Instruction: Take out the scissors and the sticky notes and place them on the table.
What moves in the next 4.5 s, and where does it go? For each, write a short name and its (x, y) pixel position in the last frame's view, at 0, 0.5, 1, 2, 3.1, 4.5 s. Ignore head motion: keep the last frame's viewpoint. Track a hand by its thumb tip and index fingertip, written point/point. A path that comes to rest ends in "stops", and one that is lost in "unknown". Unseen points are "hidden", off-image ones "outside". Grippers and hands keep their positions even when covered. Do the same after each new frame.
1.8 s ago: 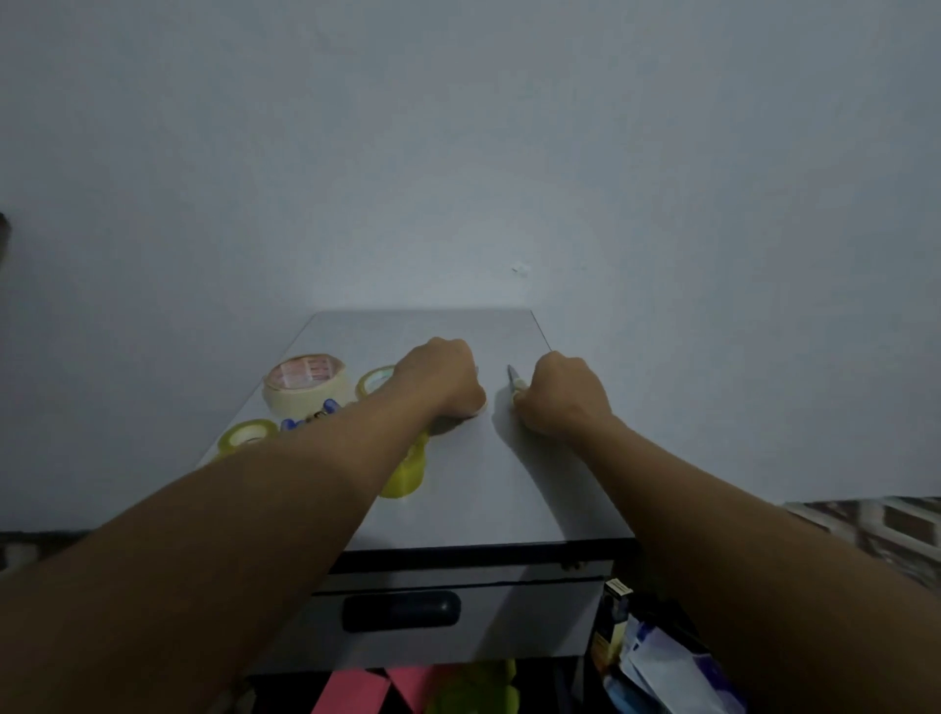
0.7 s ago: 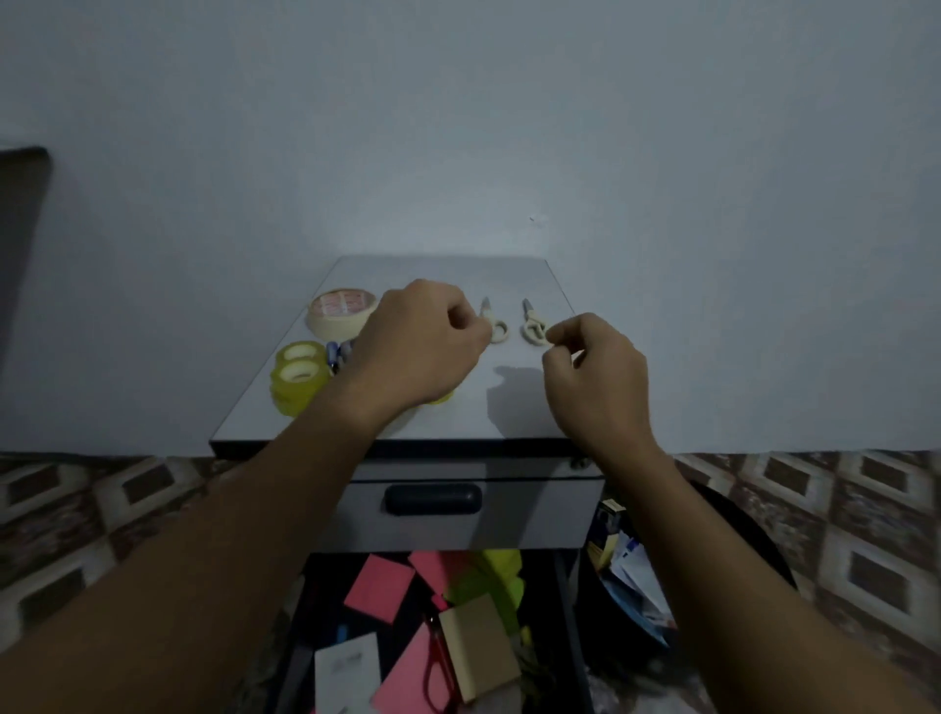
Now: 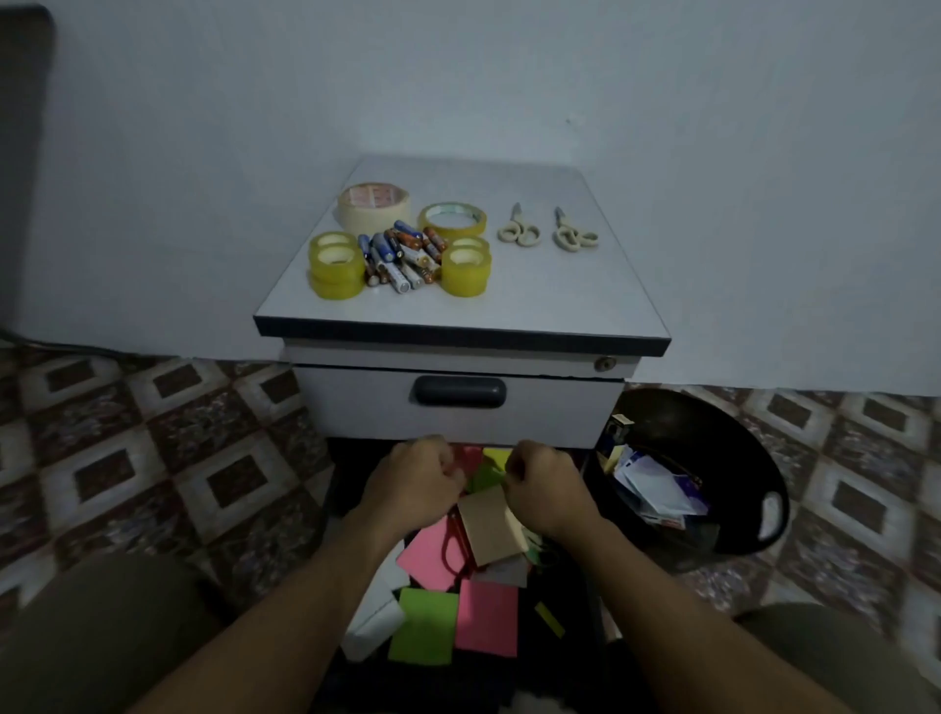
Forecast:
red-handled scissors: (456, 542) (456, 542) (439, 523) hidden (433, 494) (527, 166)
left hand: (455, 469)/(450, 478) (457, 582)/(468, 548) (459, 559)/(434, 539) (432, 558)/(413, 527) (440, 526)/(416, 535) (537, 189)/(504, 194)
right hand: (512, 473)/(516, 480) (528, 548)/(535, 515) (523, 555)/(538, 513) (509, 556)/(528, 535) (497, 543)/(525, 535) (585, 213)/(609, 216)

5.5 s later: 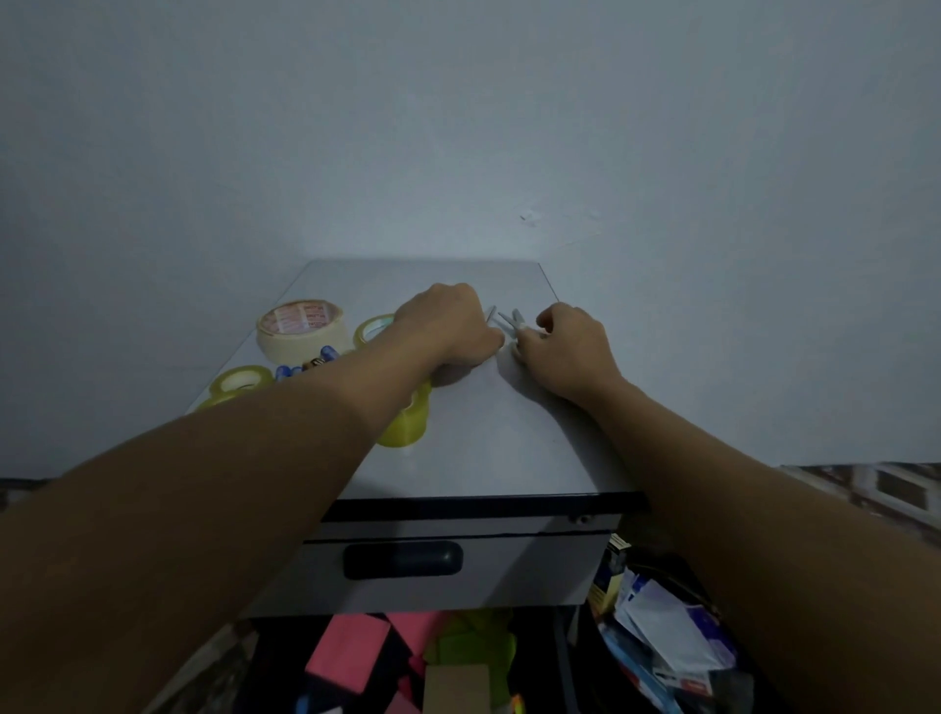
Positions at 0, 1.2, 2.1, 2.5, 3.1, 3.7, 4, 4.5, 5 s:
red-handled scissors: (490, 317) (469, 334) stops
cream-handled scissors: (520, 330) (537, 344) stops
tan sticky note pad: (456, 690) (456, 690) (456, 690) (460, 704) (457, 698) outside outside outside outside
long pink sticky note pad: (401, 705) (401, 705) (401, 705) (401, 705) (401, 705) outside outside outside hidden
left hand: (500, 333)/(465, 323) (357, 480)/(356, 464) outside outside outside outside outside outside outside
right hand: (527, 326)/(540, 329) (530, 480)/(521, 453) outside outside outside outside outside outside outside

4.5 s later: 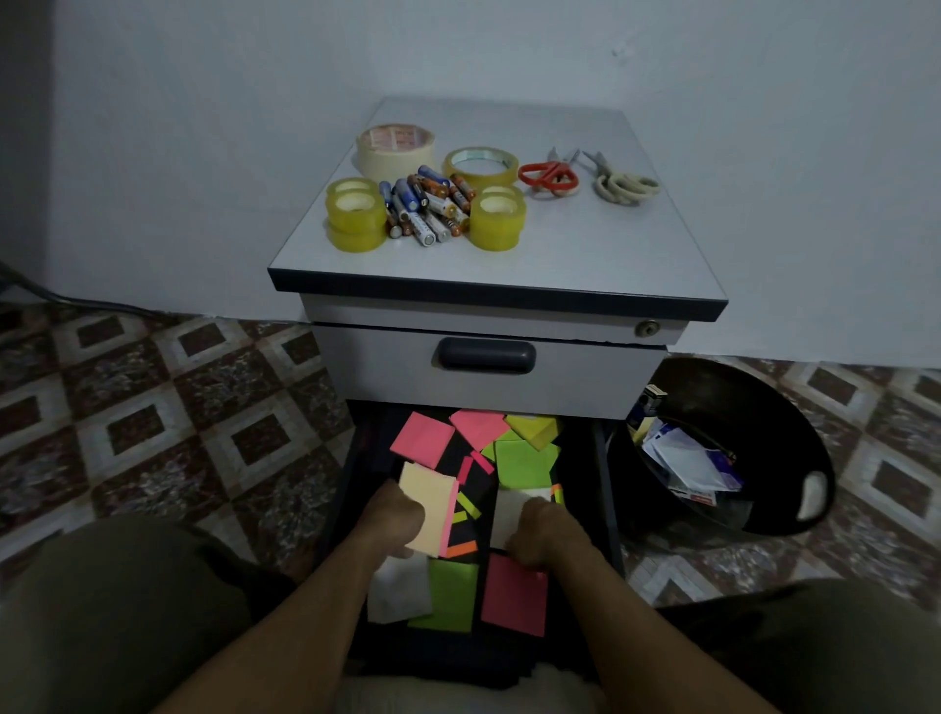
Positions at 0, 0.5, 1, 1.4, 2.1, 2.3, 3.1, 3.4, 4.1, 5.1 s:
tan sticky note pad: (426, 508) (422, 512) (422, 509) (427, 513) (415, 495) (415, 501) (441, 479) (464, 441) (582, 247) (596, 248)
long pink sticky note pad: (448, 517) hidden hidden hidden (405, 545) (415, 546) hidden hidden (575, 274) (569, 282)
square pink sticky note pad: (516, 596) (502, 602) (475, 579) (453, 594) (498, 542) (501, 550) (522, 511) (571, 471) (697, 243) (659, 239)
square green sticky note pad: (448, 596) (448, 596) (448, 596) hidden hidden hidden hidden hidden (698, 283) (652, 267)
left hand: (411, 515)/(412, 499) (398, 519)/(381, 500) (397, 513)/(387, 499) (404, 519)/(398, 510) (394, 497)/(377, 483) (396, 506)/(393, 488) (419, 483)/(424, 453) (444, 444)/(448, 408) (576, 201)/(568, 204) (603, 247)/(576, 226)
right hand: (510, 542)/(528, 521) (496, 611)/(524, 537) (475, 564)/(478, 554) (455, 585)/(459, 553) (502, 533)/(502, 514) (515, 538)/(512, 518) (539, 487)/(535, 471) (583, 437)/(579, 434) (712, 242)/(726, 237) (674, 253)/(679, 229)

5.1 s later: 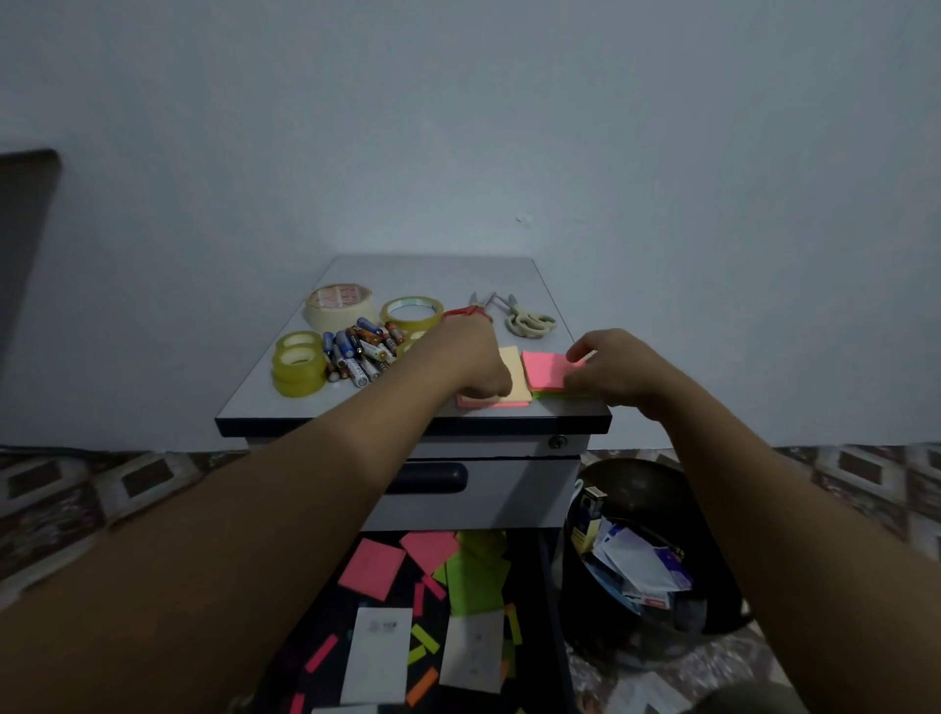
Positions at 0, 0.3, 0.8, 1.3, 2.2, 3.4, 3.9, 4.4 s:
tan sticky note pad: (509, 375) (507, 374) (504, 360) (491, 358) stops
long pink sticky note pad: (493, 403) (516, 404) (508, 386) (494, 383) stops
yellow sticky note pad: (482, 543) (482, 543) (482, 543) (482, 543) (482, 543) (462, 604) (457, 618) (467, 647)
long green sticky note pad: (475, 586) (475, 586) (475, 586) (475, 586) (462, 578) hidden (418, 702) (418, 702)
left hand: (503, 380)/(476, 367) (498, 404)/(485, 367) (479, 371)/(478, 355) (472, 353)/(464, 366) (390, 611)/(370, 564) (376, 631)/(366, 602) (393, 628)/(380, 605) (387, 628)/(354, 598)
right hand: (565, 379)/(570, 357) (566, 391)/(563, 365) (564, 366)/(559, 352) (576, 350)/(573, 340) (456, 610)/(465, 586) (445, 642)/(469, 615) (444, 636)/(486, 591) (470, 644)/(486, 634)

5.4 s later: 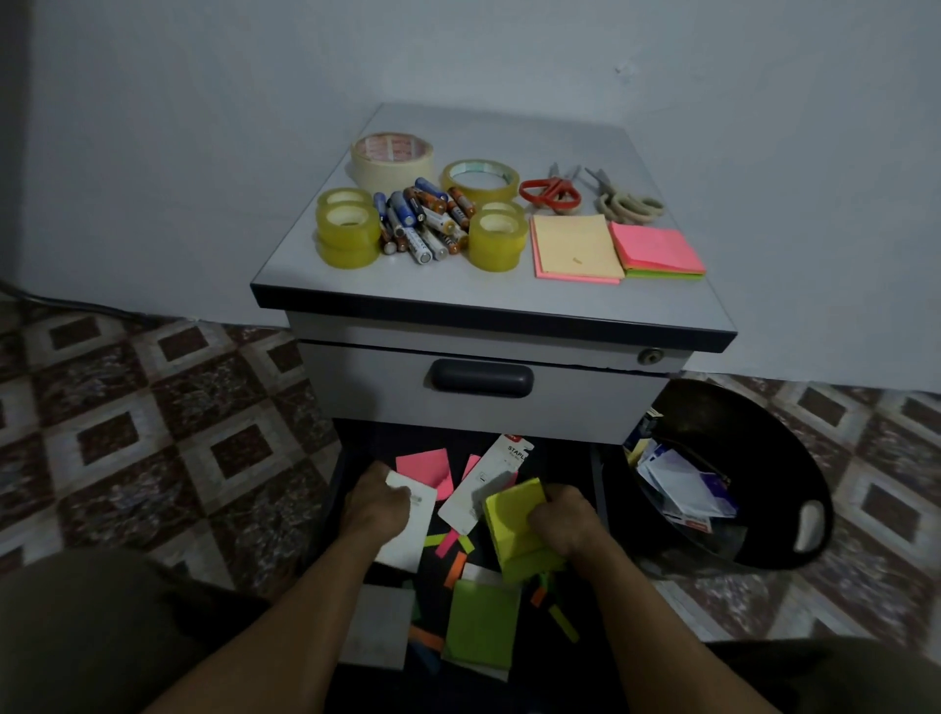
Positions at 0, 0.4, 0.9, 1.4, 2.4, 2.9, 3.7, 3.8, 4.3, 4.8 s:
white-backed note pad: (407, 523) (383, 586) (388, 610) (395, 609) (388, 581) (393, 569) (404, 561) (410, 557) (431, 560) (433, 594)
yellow sticky note pad: (518, 523) (500, 610) (484, 614) (472, 610) (517, 576) (528, 569) (514, 556) (508, 557) (490, 572) (503, 540)
long green sticky note pad: (482, 624) (482, 624) (453, 640) (438, 641) (522, 634) (528, 624) (529, 530) (521, 535) (480, 635) (473, 597)
left hand: (400, 490)/(397, 486) (393, 533)/(384, 532) (386, 589)/(365, 539) (398, 609)/(374, 570) (373, 553)/(376, 536) (371, 532)/(371, 512) (374, 539)/(395, 518) (379, 539)/(403, 523) (425, 546)/(442, 527) (452, 577)/(453, 559)
right hand: (539, 513)/(533, 503) (511, 578)/(499, 565) (479, 607)/(523, 576) (483, 602)/(508, 584) (526, 574)/(527, 564) (540, 568)/(536, 564) (525, 570)/(515, 552) (523, 573)/(513, 532) (509, 584)/(499, 525) (514, 551)/(500, 528)

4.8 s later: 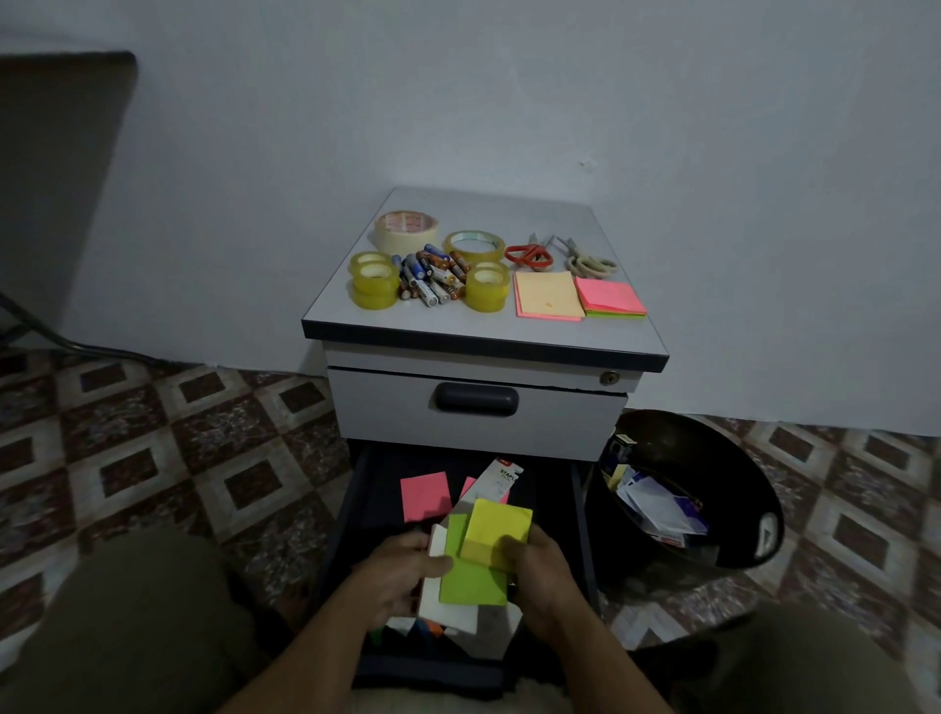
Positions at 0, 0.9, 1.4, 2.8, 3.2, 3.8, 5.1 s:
white-backed note pad: (435, 589) (422, 578) (417, 436) hidden hidden (514, 289) (514, 289)
yellow sticky note pad: (496, 534) (519, 548) (529, 504) (597, 295) (595, 298) (593, 299) (617, 292)
long green sticky note pad: (470, 576) (422, 538) (434, 489) (553, 286) stops
left hand: (452, 572)/(453, 559) (402, 539)/(414, 519) (413, 474)/(428, 455) (550, 236)/(532, 239) (548, 233)/(531, 243) (559, 226)/(549, 229) (443, 517)/(442, 525)
right hand: (505, 548)/(493, 527) (533, 558)/(527, 536) (560, 498)/(552, 499) (635, 271)/(649, 276) (632, 279)/(649, 281) (621, 268)/(634, 277) (488, 511)/(492, 518)

